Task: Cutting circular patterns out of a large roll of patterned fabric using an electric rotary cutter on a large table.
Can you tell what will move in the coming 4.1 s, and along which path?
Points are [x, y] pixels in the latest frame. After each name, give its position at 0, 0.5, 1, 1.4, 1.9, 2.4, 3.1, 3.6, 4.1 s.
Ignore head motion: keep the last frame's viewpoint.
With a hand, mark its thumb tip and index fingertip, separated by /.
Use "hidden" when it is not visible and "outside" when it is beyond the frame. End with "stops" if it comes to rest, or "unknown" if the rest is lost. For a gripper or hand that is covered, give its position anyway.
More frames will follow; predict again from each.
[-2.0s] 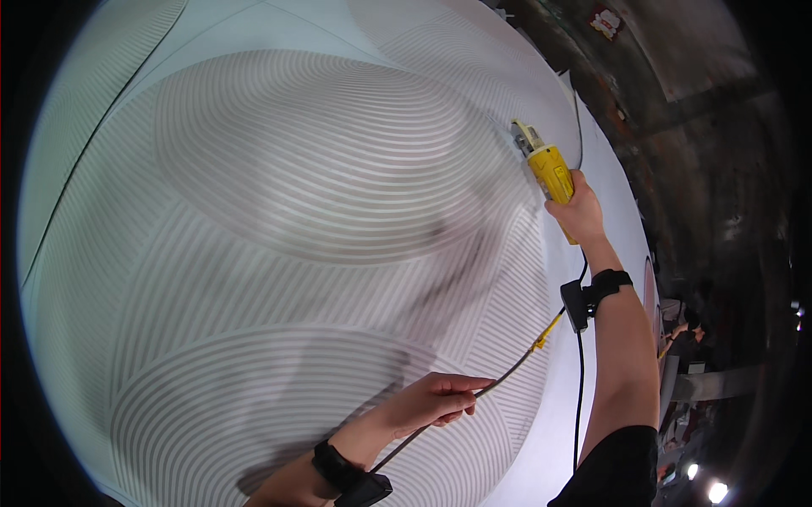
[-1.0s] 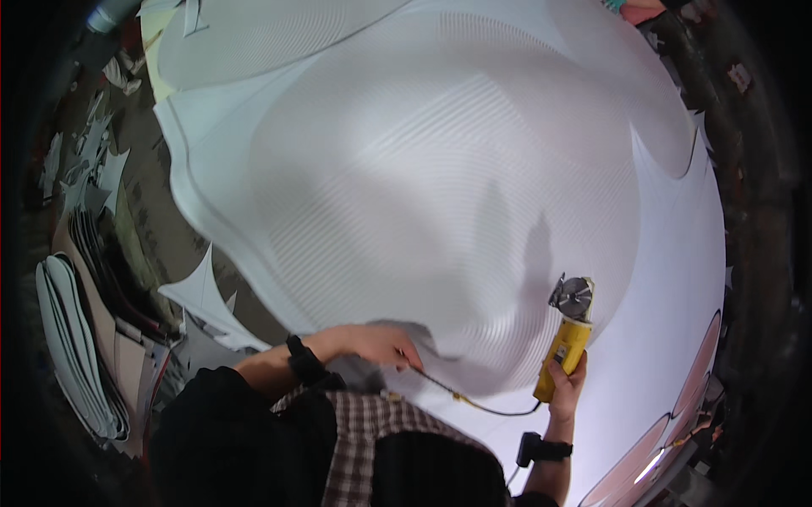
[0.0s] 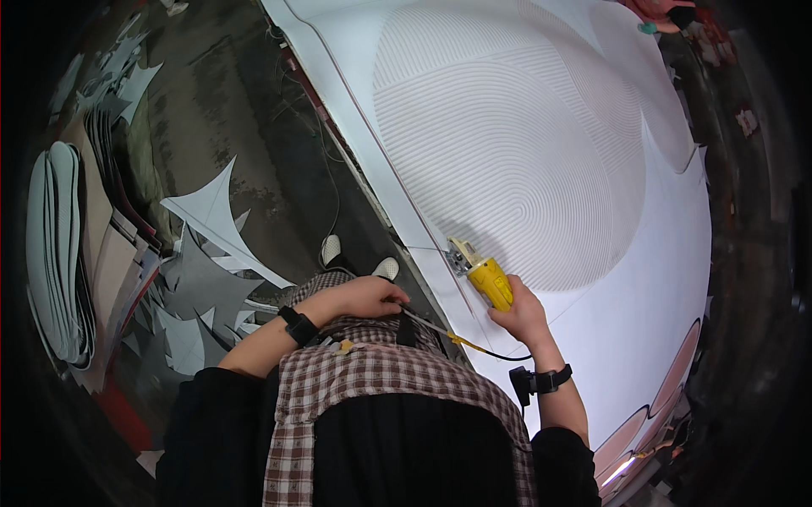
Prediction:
yellow electric rotary cutter: [488, 280] [468, 247] [440, 212] [425, 180] [408, 145] [409, 111] [410, 68] [419, 38] [435, 21]
triangular fabric scrap with red stripe: [340, 44] [340, 44] [340, 44] [340, 44] [340, 44] [334, 6] outside outside outside
left hand: [397, 311]/[406, 301] [361, 288]/[366, 277] [311, 256]/[316, 246] [257, 183]/[266, 178] [279, 89]/[285, 92] [289, 41]/[293, 48] [296, 20]/[297, 27] outside outside
right hand: [493, 311]/[507, 282] [471, 276]/[485, 246] [437, 238]/[455, 214] [420, 206]/[444, 185] [396, 168]/[424, 155] unknown

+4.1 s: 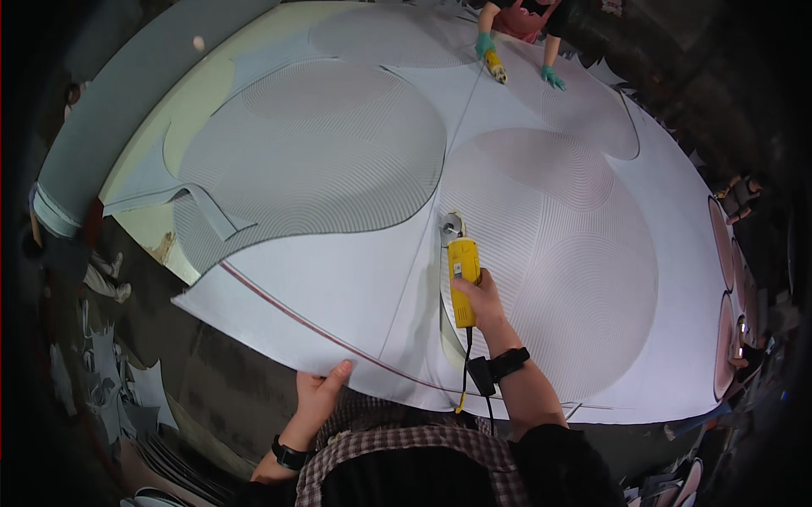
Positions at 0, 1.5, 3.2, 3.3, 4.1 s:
yellow electric rotary cutter: [463, 265] [485, 260] [517, 326] [518, 328] [531, 257]
round gray patterned mat: [552, 253] [552, 253] [540, 196] [541, 197] [501, 234]
triangular fabric scrap with red stripe: [355, 292] [203, 350] hidden hidden hidden
four-pointed star fabric scrap: [472, 95] [472, 95] [472, 95] [472, 95] [351, 73]
left hand: [348, 364]/[343, 351] [176, 385]/[181, 380] [440, 162]/[443, 177] [443, 158]/[446, 173] [350, 298]/[362, 304]
right hand: [454, 280]/[464, 273] [487, 276]/[491, 258] [497, 343]/[519, 337] [499, 343]/[520, 339] [516, 277]/[535, 265]

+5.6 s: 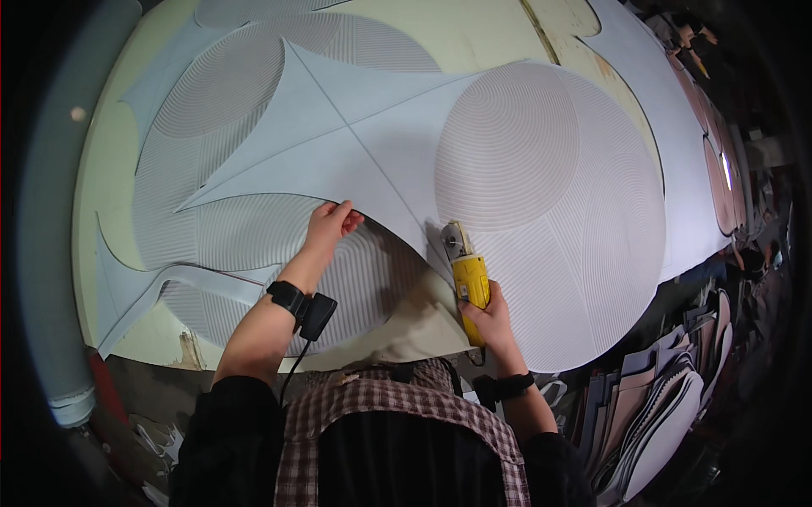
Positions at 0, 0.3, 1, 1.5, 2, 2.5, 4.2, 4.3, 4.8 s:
yellow electric rotary cutter: [469, 278] [461, 242] [457, 157] [471, 120] [513, 118] [551, 282] [441, 366] [445, 344] hidden
four-pointed star fabric scrap: [349, 127] [349, 121] [351, 106] [353, 96] [344, 126] [259, 201] outside outside hidden
right hand: [462, 303]/[475, 288] [450, 264]/[462, 254] [447, 168]/[456, 166] [464, 121]/[469, 127] [511, 122]/[508, 122] [549, 295]/[548, 282] [432, 374]/[435, 363] [440, 350]/[442, 342] [413, 316]/[410, 310]

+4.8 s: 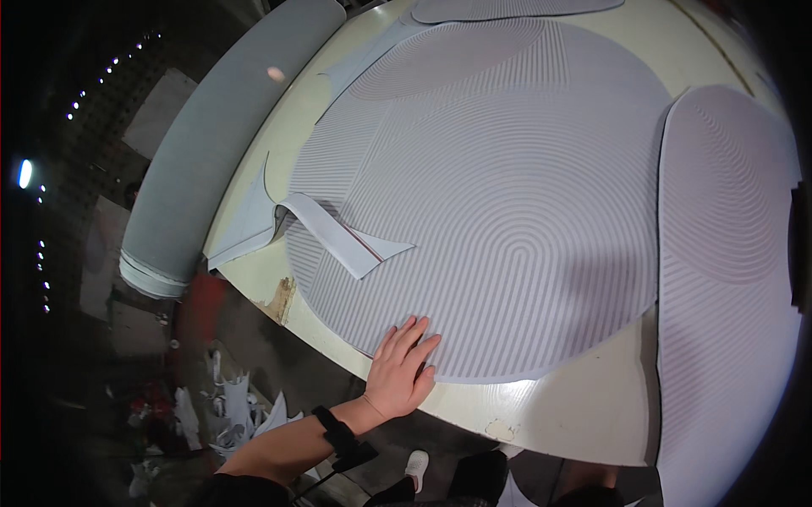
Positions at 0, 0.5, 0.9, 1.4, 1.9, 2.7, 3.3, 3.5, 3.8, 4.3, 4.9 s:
round gray patterned mat: [726, 273] [726, 273] [726, 273] [726, 273] [726, 273] [774, 330] hidden hidden hidden [286, 79] [379, 121]
fabric scrap with long curled strip: [260, 218] [260, 218] [260, 218] [224, 232] [154, 344] hidden hidden hidden hidden hidden hidden
left hand: [426, 370]/[434, 339] [426, 373]/[431, 342] [384, 300]/[355, 282] [283, 210]/[292, 210] [124, 341]/[126, 349] [310, 288]/[301, 253] [583, 297]/[605, 313] [624, 359]/[623, 347] [440, 284]/[530, 231] [261, 162]/[268, 153] [312, 201]/[324, 207]
right hand: [540, 417]/[541, 409] [596, 448]/[597, 441] unknown

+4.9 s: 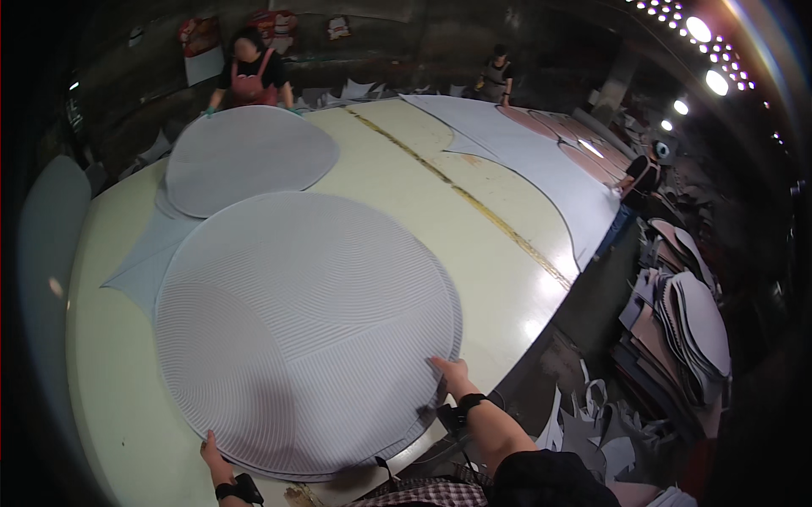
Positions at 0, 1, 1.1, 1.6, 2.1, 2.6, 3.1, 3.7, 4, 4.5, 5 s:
round gray patterned mat: [304, 330] [293, 362] [293, 362] [293, 362] [293, 362] [319, 327] [362, 334] [638, 446] [697, 432] [696, 443] hidden
round gray patterned mat: [311, 342] [311, 342] [311, 342] [311, 342] [311, 342] [321, 337] [358, 340] [620, 448] [688, 434] [694, 447] hidden
pair of round gray patterned mats: [250, 157] [250, 157] [250, 157] [250, 157] [250, 157] [316, 299] [374, 329] [676, 446] [712, 432] [705, 442] hidden
left hand: [210, 430]/[213, 430] [205, 445]/[204, 444] [198, 443]/[197, 441] [181, 453]/[195, 443] [185, 444]/[198, 444] [187, 414]/[199, 414] [194, 403]/[189, 394] outside/[331, 488] [544, 474]/[512, 461] [676, 397]/[665, 384] unknown
right hand: [435, 359]/[441, 362] [453, 324]/[466, 320] [450, 317]/[460, 315] [459, 319]/[449, 327] [464, 340]/[463, 347] [450, 334]/[465, 341] [439, 331]/[438, 321] [611, 440]/[605, 430] [672, 459]/[666, 454] [684, 499]/[680, 499] unknown

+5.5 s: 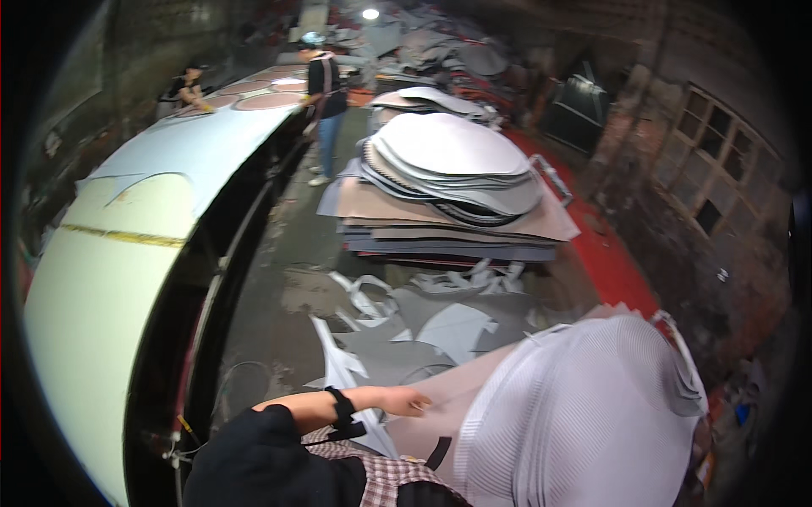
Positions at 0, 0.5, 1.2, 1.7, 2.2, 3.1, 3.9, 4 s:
large pale fabric sheet: [203, 146] [203, 146] [203, 146] [203, 146] [203, 146] [216, 136] [209, 102] [207, 104]
left hand: [419, 415]/[428, 402] [220, 343]/[220, 340] [208, 290]/[208, 290] [249, 217]/[248, 217] [223, 209]/[221, 212] [221, 216]/[217, 225] [190, 158]/[182, 167] [186, 161]/[178, 171]
right hand: outside [362, 308]/[367, 295] [364, 309]/[369, 308] [329, 220]/[330, 220] [338, 223]/[340, 224] [292, 159]/[294, 162] [277, 124]/[275, 129] [277, 124]/[275, 130]

